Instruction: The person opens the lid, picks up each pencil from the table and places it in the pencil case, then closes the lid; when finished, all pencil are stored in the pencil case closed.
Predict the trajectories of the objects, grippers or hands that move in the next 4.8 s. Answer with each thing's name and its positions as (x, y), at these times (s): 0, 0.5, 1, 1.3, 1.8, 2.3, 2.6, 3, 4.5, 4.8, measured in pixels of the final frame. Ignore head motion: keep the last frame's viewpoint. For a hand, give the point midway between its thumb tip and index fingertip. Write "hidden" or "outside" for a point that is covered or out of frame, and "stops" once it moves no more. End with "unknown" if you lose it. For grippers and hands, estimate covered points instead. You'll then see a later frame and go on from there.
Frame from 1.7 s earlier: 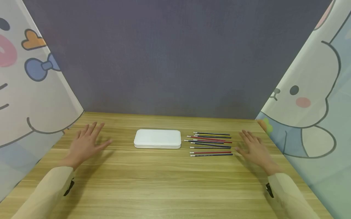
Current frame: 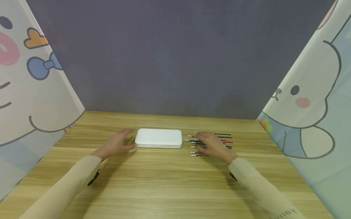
left hand: (132, 139) (136, 139) (138, 140) stops
right hand: (196, 144) (183, 145) (172, 145) (166, 145) (160, 147) stops

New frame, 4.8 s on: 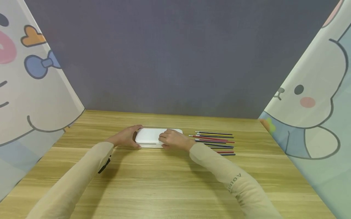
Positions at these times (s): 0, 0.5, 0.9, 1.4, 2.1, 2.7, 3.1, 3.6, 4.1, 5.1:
right hand: (160, 145) (160, 143) (160, 140) (162, 134) (163, 125) (163, 121) (163, 121) (164, 120) (165, 117) (168, 113)

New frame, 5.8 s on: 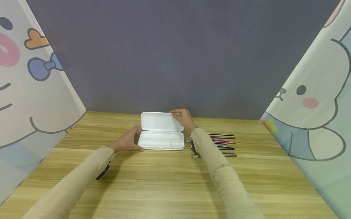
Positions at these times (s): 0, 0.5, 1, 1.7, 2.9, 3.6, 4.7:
blue pencil with white eraser: (224, 147) (224, 147) (224, 147) (224, 147) (206, 145) (208, 145) (205, 140)
right hand: (169, 113) (170, 115) (175, 115) (190, 123) (206, 146) (207, 148) (203, 142)

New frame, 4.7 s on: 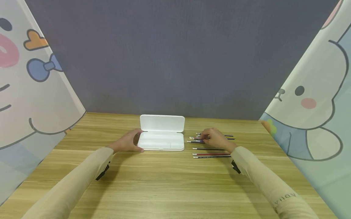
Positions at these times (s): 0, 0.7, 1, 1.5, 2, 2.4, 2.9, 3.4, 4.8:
blue pencil with white eraser: (205, 141) (189, 136) (182, 136) (172, 135) (165, 133) (162, 135) (162, 135) (162, 138) (163, 138)
right hand: (202, 142) (184, 139) (176, 138) (165, 137) (157, 135) (153, 136) (152, 137) (153, 138) (178, 142)

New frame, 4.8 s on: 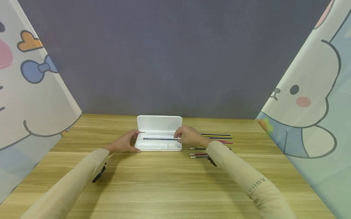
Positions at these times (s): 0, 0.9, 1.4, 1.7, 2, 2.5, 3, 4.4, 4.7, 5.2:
black pencil with white eraser: (203, 148) (203, 148) (203, 148) (207, 148) (207, 148) (206, 146) (200, 140) (168, 138) (163, 136) (160, 134)
right hand: (175, 142) (198, 150) (203, 152) (204, 152) (204, 152) (203, 149) (196, 143) (159, 140) (155, 139) (152, 136)

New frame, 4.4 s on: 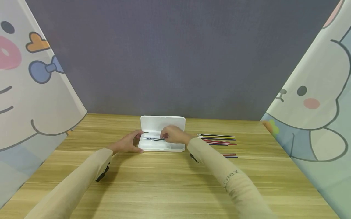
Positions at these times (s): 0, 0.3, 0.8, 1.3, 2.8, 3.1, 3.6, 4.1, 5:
black pencil with white eraser: (171, 139) (166, 137) (163, 134) (162, 136) stops
red pencil with white eraser: (229, 155) (229, 155) (229, 155) (229, 155) (229, 155) (229, 155) (229, 155) (229, 155) (213, 155)
right hand: (162, 141) (158, 139) (155, 137) (153, 138) (163, 140) (170, 143) (187, 147) (203, 151) (214, 158)

